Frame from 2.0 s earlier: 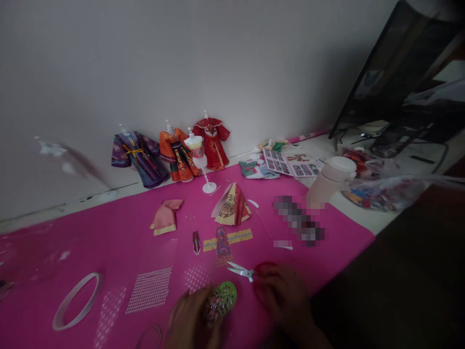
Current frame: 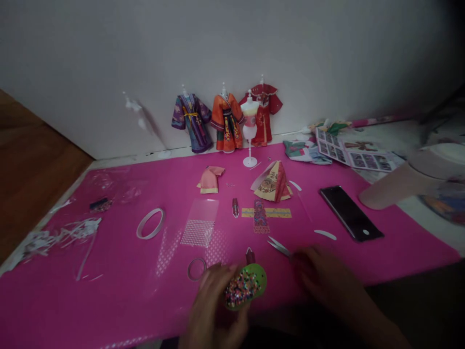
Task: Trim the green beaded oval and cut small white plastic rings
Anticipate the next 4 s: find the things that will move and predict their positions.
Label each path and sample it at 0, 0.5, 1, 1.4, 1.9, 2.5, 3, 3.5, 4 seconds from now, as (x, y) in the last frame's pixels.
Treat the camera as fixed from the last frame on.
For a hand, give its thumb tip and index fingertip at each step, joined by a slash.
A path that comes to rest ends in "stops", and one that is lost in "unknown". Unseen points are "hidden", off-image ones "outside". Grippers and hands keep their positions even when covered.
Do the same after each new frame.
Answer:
green beaded oval: (246, 287) (245, 294) (245, 304) (244, 306) (246, 304) stops
red-handled scissors: (292, 256) (310, 278) (310, 301) (300, 302) (298, 300) stops
left hand: (233, 296)/(234, 269) (230, 303)/(235, 275) (228, 312)/(234, 279) (228, 316)/(233, 282) (229, 315)/(237, 282) (229, 314)/(235, 279) stops
right hand: (301, 266)/(295, 258) (328, 305)/(310, 276) (340, 309)/(313, 301) (336, 318)/(317, 315) (340, 311)/(308, 307) (336, 308)/(311, 308) (334, 300)/(310, 308) (335, 307)/(308, 308) (336, 307)/(307, 311)

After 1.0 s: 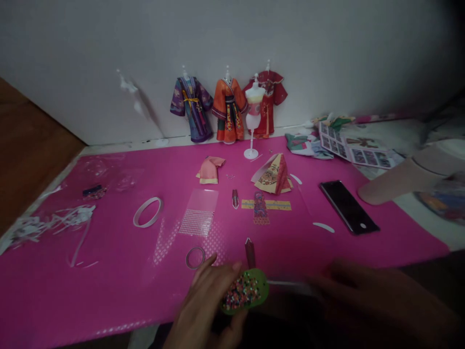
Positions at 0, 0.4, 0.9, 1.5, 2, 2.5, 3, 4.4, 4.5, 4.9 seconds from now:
red-handled scissors: (309, 289) (299, 290) (298, 288) (297, 286) (297, 285) (297, 286) (297, 285) (300, 291) stops
right hand: (338, 296)/(312, 289) (333, 304)/(315, 302) (340, 298)/(307, 295) (336, 295)/(311, 296) (336, 287)/(310, 295) stops

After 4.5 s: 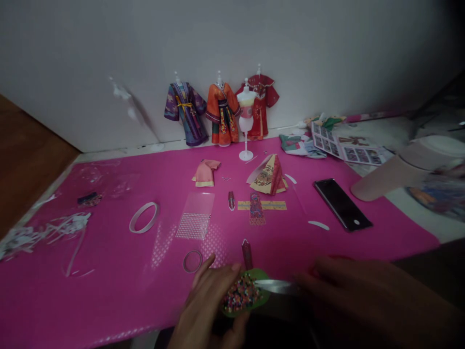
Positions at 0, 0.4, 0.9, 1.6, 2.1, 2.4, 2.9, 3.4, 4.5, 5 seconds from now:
green beaded oval: (244, 293) (244, 292) (244, 292) (244, 292) (244, 292) (245, 292) (245, 290) (243, 288) (225, 252) (225, 248)
red-handled scissors: (294, 289) (293, 288) (293, 287) (293, 289) (293, 290) (292, 289) (292, 288) (287, 283) (256, 260) (278, 254)
left hand: (230, 301)/(237, 268) (228, 298)/(233, 268) (227, 301)/(235, 269) (227, 300)/(236, 269) (228, 301)/(236, 270) (227, 298)/(236, 269) (229, 299)/(236, 270) (228, 297)/(235, 268) (224, 260)/(221, 247) (235, 273)/(245, 268)
right hand: (330, 292)/(301, 295) (332, 291)/(301, 294) (329, 295)/(301, 294) (331, 292)/(304, 295) (329, 295)/(301, 297) (330, 293)/(297, 292) (326, 295)/(298, 296) (316, 291)/(295, 293) (272, 270)/(252, 266) (292, 266)/(278, 260)

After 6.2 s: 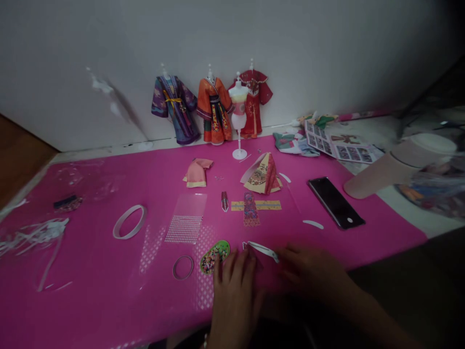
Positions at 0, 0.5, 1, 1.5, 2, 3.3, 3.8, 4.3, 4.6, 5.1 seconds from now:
red-handled scissors: (277, 257) (274, 258) (273, 258) (272, 257) (272, 258) (286, 259) (287, 251) (287, 262) (290, 267) (287, 267)
long dark red pointed strip: (249, 254) (251, 255) (250, 256) (251, 256) (251, 256) (247, 250) (242, 239) (236, 233) stops
left hand: (251, 282)/(257, 257) (252, 281)/(257, 258) (252, 280)/(257, 258) (253, 280)/(256, 257) (255, 280)/(257, 257) (251, 279)/(257, 257) (256, 279)/(259, 264) (253, 274)/(258, 262) stops
right hand: (288, 266)/(278, 260) (283, 266)/(273, 261) (282, 267)/(273, 261) (284, 267)/(273, 262) (283, 266)/(273, 262) (282, 274)/(276, 255) (282, 264)/(279, 249) (282, 275)/(279, 256) (284, 278)/(280, 260) (282, 282)/(281, 259)

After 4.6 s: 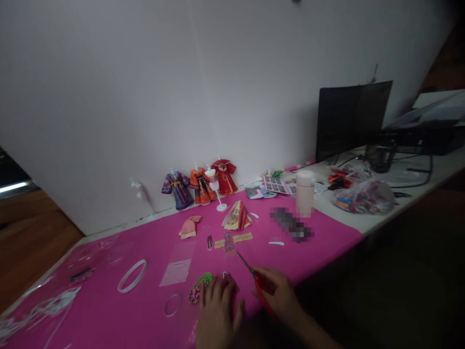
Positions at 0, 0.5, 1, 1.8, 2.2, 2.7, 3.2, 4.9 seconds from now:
green beaded oval: (201, 287) (201, 287) (201, 287) hidden hidden hidden (204, 281) (205, 276)
red-handled scissors: (254, 274) (253, 276) (253, 278) (236, 271) (239, 266) (233, 258) (232, 256) (227, 251)
long dark red pointed strip: (230, 280) (232, 282) (240, 287) (237, 276) stops
left hand: (234, 297)/(235, 283) (235, 302)/(236, 283) (234, 308)/(238, 282) (218, 291)/(226, 286) (226, 290)/(237, 285) (235, 301)/(238, 279) (201, 284)/(203, 281) (193, 284)/(202, 264)
right hand: (250, 284)/(248, 271) (251, 291)/(249, 271) (254, 294)/(249, 273) (235, 282)/(232, 276) (239, 277)/(236, 272) (233, 269)/(228, 258) (234, 265)/(228, 261) (231, 259)/(225, 254)

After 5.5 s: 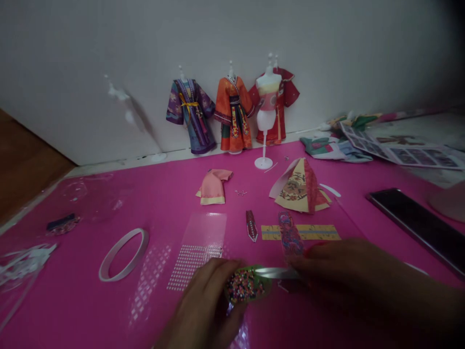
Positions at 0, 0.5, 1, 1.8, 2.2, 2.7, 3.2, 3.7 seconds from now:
left hand: (233, 297)/(238, 265) (238, 296)/(242, 269) (240, 296)/(244, 268) stops
right hand: (317, 281)/(294, 280) (315, 277)/(285, 267) (314, 280)/(285, 268) unknown

